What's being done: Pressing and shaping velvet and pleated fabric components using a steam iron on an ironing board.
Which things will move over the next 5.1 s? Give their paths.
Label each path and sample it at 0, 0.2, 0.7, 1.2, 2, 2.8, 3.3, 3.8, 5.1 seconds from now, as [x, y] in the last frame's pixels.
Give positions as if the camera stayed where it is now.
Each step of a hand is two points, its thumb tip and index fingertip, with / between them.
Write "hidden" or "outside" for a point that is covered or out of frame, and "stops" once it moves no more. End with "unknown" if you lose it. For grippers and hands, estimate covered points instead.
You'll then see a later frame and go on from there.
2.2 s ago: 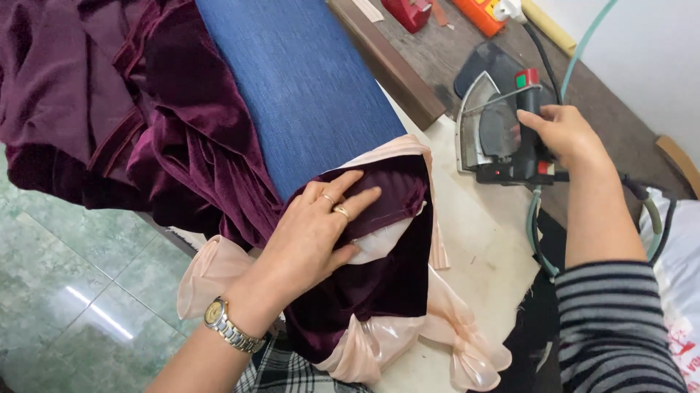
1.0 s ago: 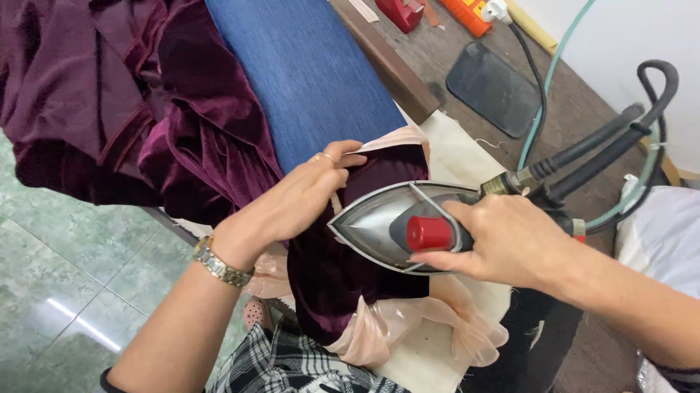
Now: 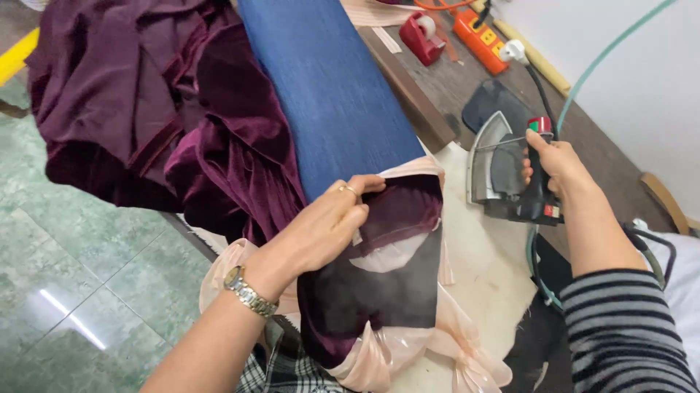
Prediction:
steam iron with black handle: [512, 175] [510, 166] stops
burgundy velvet dress with pink pleated trim and sleeves: [366, 262] [366, 262] [359, 310] outside outside outside [390, 297] [418, 289] [400, 248]
left hand: [360, 205]/[382, 192] [361, 215]/[380, 187] [359, 245]/[352, 227] [363, 359]/[378, 263] [377, 358]/[374, 336] [360, 370]/[379, 366] [329, 218]/[332, 210] [371, 299]/[353, 267] [336, 194]/[336, 164]
right hand: [526, 129]/[528, 153] [524, 130]/[551, 139] [433, 229]/[430, 209] [428, 332]/[416, 309] [392, 350]/[413, 319] outside/[541, 338] [455, 225]/[458, 207] [447, 259]/[439, 238] [444, 186]/[442, 169]

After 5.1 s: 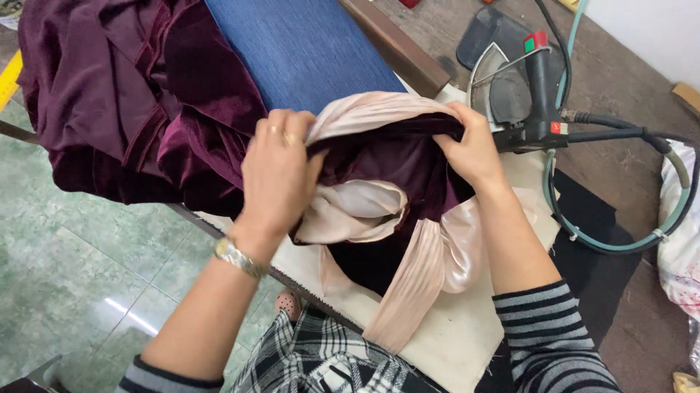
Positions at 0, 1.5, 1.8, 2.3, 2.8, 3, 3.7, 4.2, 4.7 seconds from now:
burgundy velvet dress with pink pleated trim and sleeves: [377, 196] [393, 190] [396, 193] [380, 189] [372, 188] [372, 189] [374, 190] [383, 187] [397, 187]
left hand: [319, 158]/[310, 126] [408, 195]/[411, 186] [392, 197]/[398, 156] [357, 172]/[321, 130] [339, 160]/[314, 149] [339, 161]/[312, 135] [360, 227]/[344, 227] [360, 175]/[384, 147] [377, 214]/[398, 168]
right hand: [437, 132]/[431, 115] [430, 140]/[431, 122] [468, 137]/[472, 124] [397, 176]/[383, 146] [401, 180]/[382, 150] [393, 185]/[371, 162] [387, 188]/[367, 164] [385, 193]/[397, 135] [438, 189]/[438, 155]

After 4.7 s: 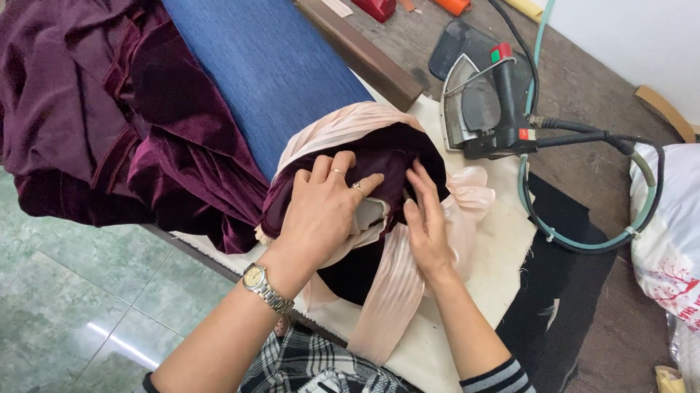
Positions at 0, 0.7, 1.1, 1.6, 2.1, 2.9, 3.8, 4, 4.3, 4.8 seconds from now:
left hand: [351, 229]/[370, 183] [365, 229]/[378, 178] [350, 237]/[376, 179] [365, 235]/[374, 181] [371, 232]/[378, 178] [370, 231]/[377, 172] [349, 235]/[354, 190] [350, 235]/[350, 196] [350, 235]/[354, 192] [350, 230]/[360, 191]
right hand: [410, 202]/[410, 169] [395, 208]/[391, 202] [372, 239]/[376, 232] [371, 227]/[364, 230] [424, 203]/[411, 203] [423, 182]/[420, 180] [401, 185]/[391, 151] [387, 190]/[392, 151] [380, 199]/[379, 160] [381, 206]/[371, 191]

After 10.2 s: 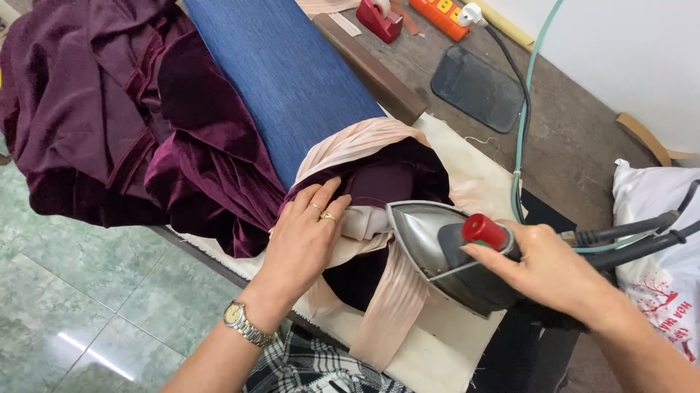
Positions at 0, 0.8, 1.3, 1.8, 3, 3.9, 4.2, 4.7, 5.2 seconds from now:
steam iron with black handle: [465, 253] [436, 223] [527, 222] [482, 104] stops
burgundy velvet dress with pink pleated trim and sleeves: [361, 216] [344, 225] [359, 217] [356, 213] [352, 294] [314, 266] [314, 228] [293, 220] [290, 228]
left hand: [345, 216]/[344, 194] [320, 221]/[335, 203] [342, 224]/[340, 200] [345, 218]/[335, 201] [292, 278]/[289, 268] [217, 224]/[176, 218] [298, 159]/[317, 164] [271, 167]/[272, 179] [246, 184]/[267, 171]
right hand: [468, 249]/[474, 249] [431, 218]/[471, 223] [534, 166]/[575, 223] [489, 65]/[497, 82] outside [515, 264]/[512, 240] [504, 308]/[504, 293] [438, 292]/[432, 276] [388, 261]/[378, 253]

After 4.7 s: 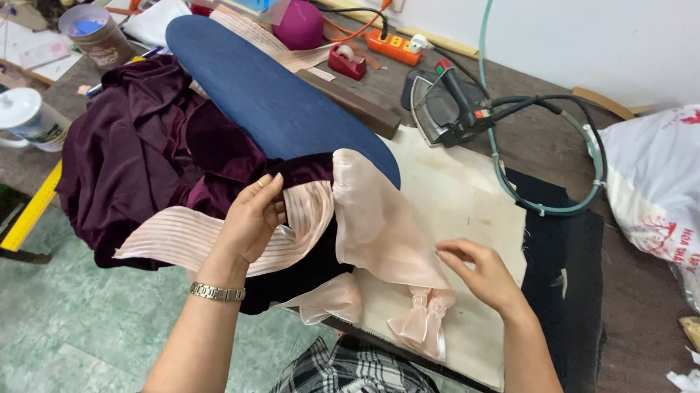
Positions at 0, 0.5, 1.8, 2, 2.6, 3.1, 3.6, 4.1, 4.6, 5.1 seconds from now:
burgundy velvet dress with pink pleated trim and sleeves: [306, 218] [304, 223] [296, 228] [300, 233] [287, 247] [296, 244] [301, 248] [278, 213] [277, 214] [276, 226]
left hand: [281, 179]/[284, 188] [265, 192]/[278, 183] [323, 225]/[302, 242] [334, 237]/[309, 253] [335, 235]/[332, 251] [233, 231]/[239, 223] [257, 265]/[239, 261] [174, 185]/[161, 178] [249, 225]/[240, 207] [254, 257]/[230, 244]
right hand: [440, 255]/[433, 245] [389, 233]/[380, 230] [395, 223]/[391, 230] [402, 207]/[396, 204] [351, 255]/[349, 232] [367, 236]/[367, 236] [370, 240]/[371, 240] [357, 164]/[359, 163] [325, 165]/[332, 175] [324, 173]/[332, 181]

